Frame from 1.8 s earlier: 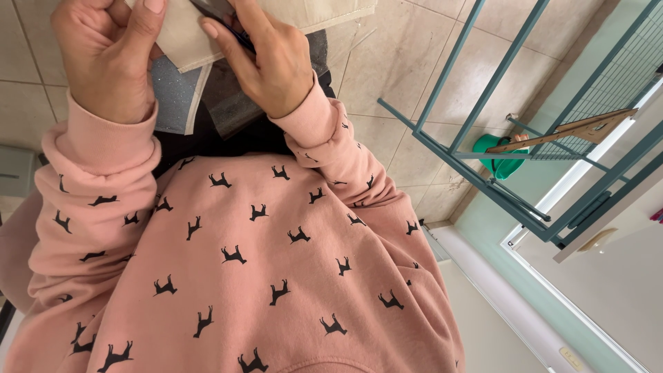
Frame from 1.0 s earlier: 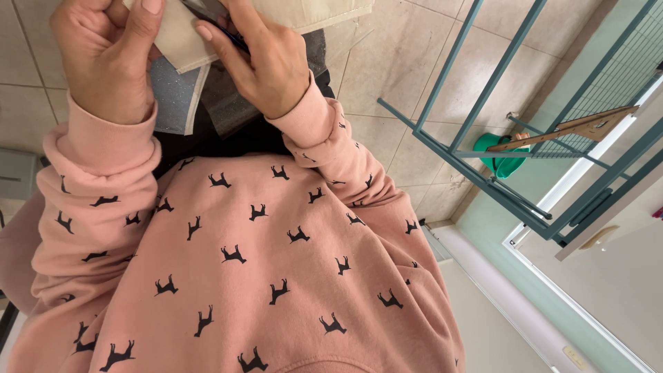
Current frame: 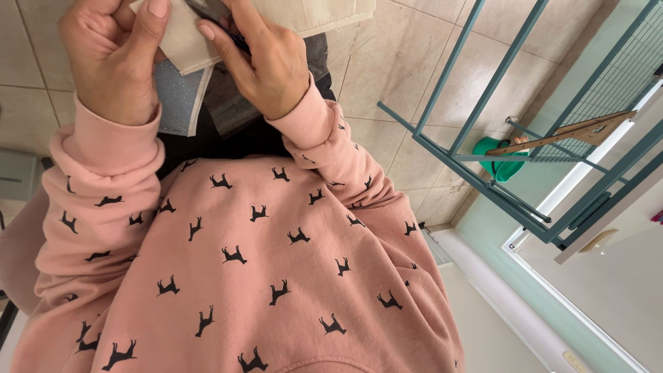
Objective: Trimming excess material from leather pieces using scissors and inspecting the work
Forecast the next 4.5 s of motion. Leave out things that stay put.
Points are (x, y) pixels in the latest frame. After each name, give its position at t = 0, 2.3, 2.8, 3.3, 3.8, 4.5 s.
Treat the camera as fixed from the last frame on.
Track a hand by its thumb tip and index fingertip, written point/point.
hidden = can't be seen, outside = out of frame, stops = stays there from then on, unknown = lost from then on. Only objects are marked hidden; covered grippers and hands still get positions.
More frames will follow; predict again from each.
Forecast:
black thread snips: (222, 22) outside (255, 15) (264, 18) stops
blue glitter and cream leather piece with clear panel: (218, 60) (260, 55) (240, 61) stops
left hand: outside/(154, 30) outside outside/(165, 33) outside/(164, 31) outside/(168, 30) outside/(171, 31)
right hand: (207, 29)/(223, 8) outside/(302, 9) (245, 3)/(241, 4) (251, 1)/(260, 29) stops

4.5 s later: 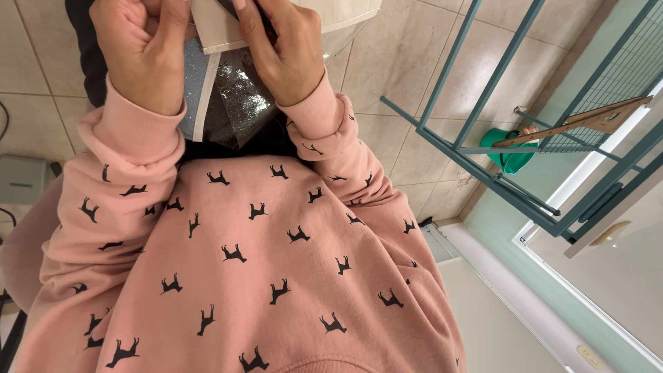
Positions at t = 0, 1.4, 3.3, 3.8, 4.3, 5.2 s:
blue glitter and cream leather piece with clear panel: (228, 60) (230, 60) (240, 58) (245, 52) (247, 52) (244, 48)
left hand: outside/(160, 35) outside/(161, 31) outside/(179, 18) outside/(177, 15) outside/(183, 4) outside

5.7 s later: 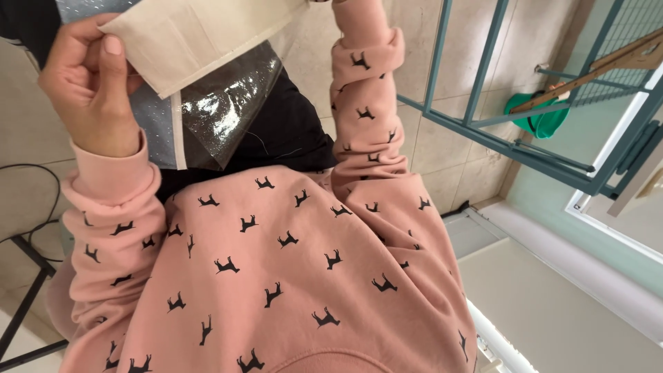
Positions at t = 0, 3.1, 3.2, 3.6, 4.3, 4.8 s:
black thread snips: hidden outside outside (338, 2) hidden hidden
blue glitter and cream leather piece with clear panel: (207, 78) (201, 50) (152, 29) (167, 37) (163, 35) (144, 42)
left hand: (113, 40)/(123, 32) (205, 68)/outside (245, 56)/outside (249, 42)/outside (233, 46)/outside (213, 47)/outside
right hand: (327, 57)/(329, 48) outside (229, 1)/(250, 0) outside/(314, 13) (275, 44)/(252, 11) unknown

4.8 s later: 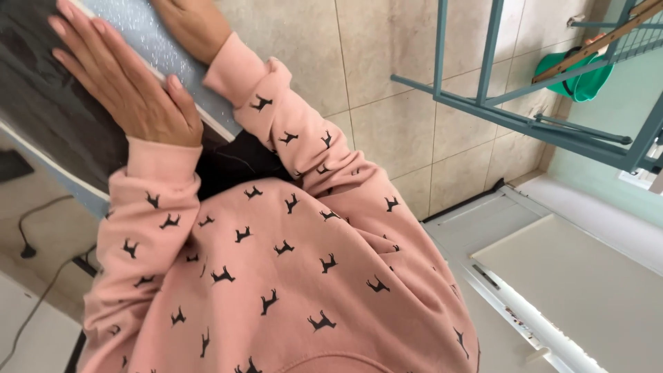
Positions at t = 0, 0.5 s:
blue glitter and cream leather piece with clear panel: (98, 88) (147, 101)
left hand: (170, 80)/(100, 31) outside

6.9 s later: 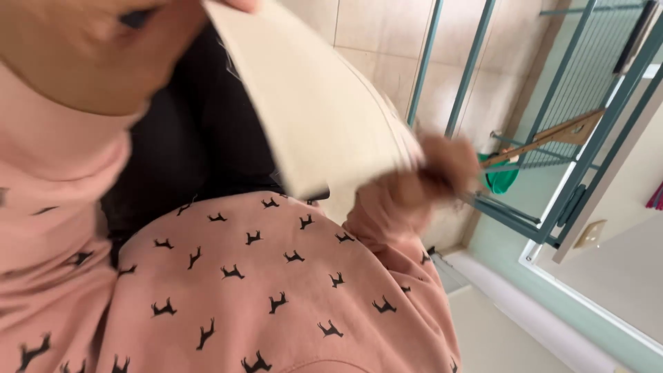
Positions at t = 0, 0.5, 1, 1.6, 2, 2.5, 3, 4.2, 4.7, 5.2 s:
black thread snips: (440, 181) (177, 204) (250, 65) (214, 58) (210, 70) (205, 66) (204, 64) (206, 68) (202, 67) (208, 60)
cream leather piece with clear panel: (316, 104) (202, 82) (192, 94) (195, 113) (189, 114) stops
right hand: (412, 151)/(415, 154) (188, 203)/(180, 189) (246, 64)/(244, 63) (198, 65)/(213, 65) (196, 73)/(219, 75) (194, 70)/(216, 74) (192, 73)/(211, 64) (193, 74)/(207, 52) (191, 75)/(202, 45) (192, 66)/(202, 59)

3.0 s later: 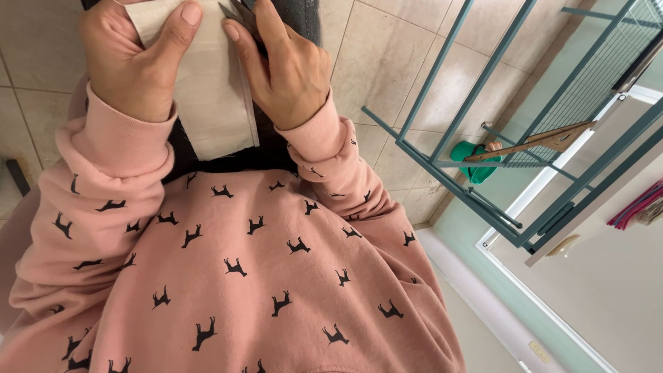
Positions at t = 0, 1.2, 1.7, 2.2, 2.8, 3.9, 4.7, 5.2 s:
black thread snips: (247, 20) (245, 23) (242, 21) (254, 16) (235, 16) (226, 16) (241, 17) (226, 23)
left hand: (196, 2)/(167, 49) (195, 2)/(175, 46) outside/(186, 28) (194, 1)/(161, 51) unknown
right hand: (233, 30)/(254, 21) (230, 28)/(249, 2) (226, 29)/outside (235, 22)/(245, 12) (222, 23)/(240, 3) (212, 28)/outside (222, 16)/(236, 17) (208, 30)/(222, 1)

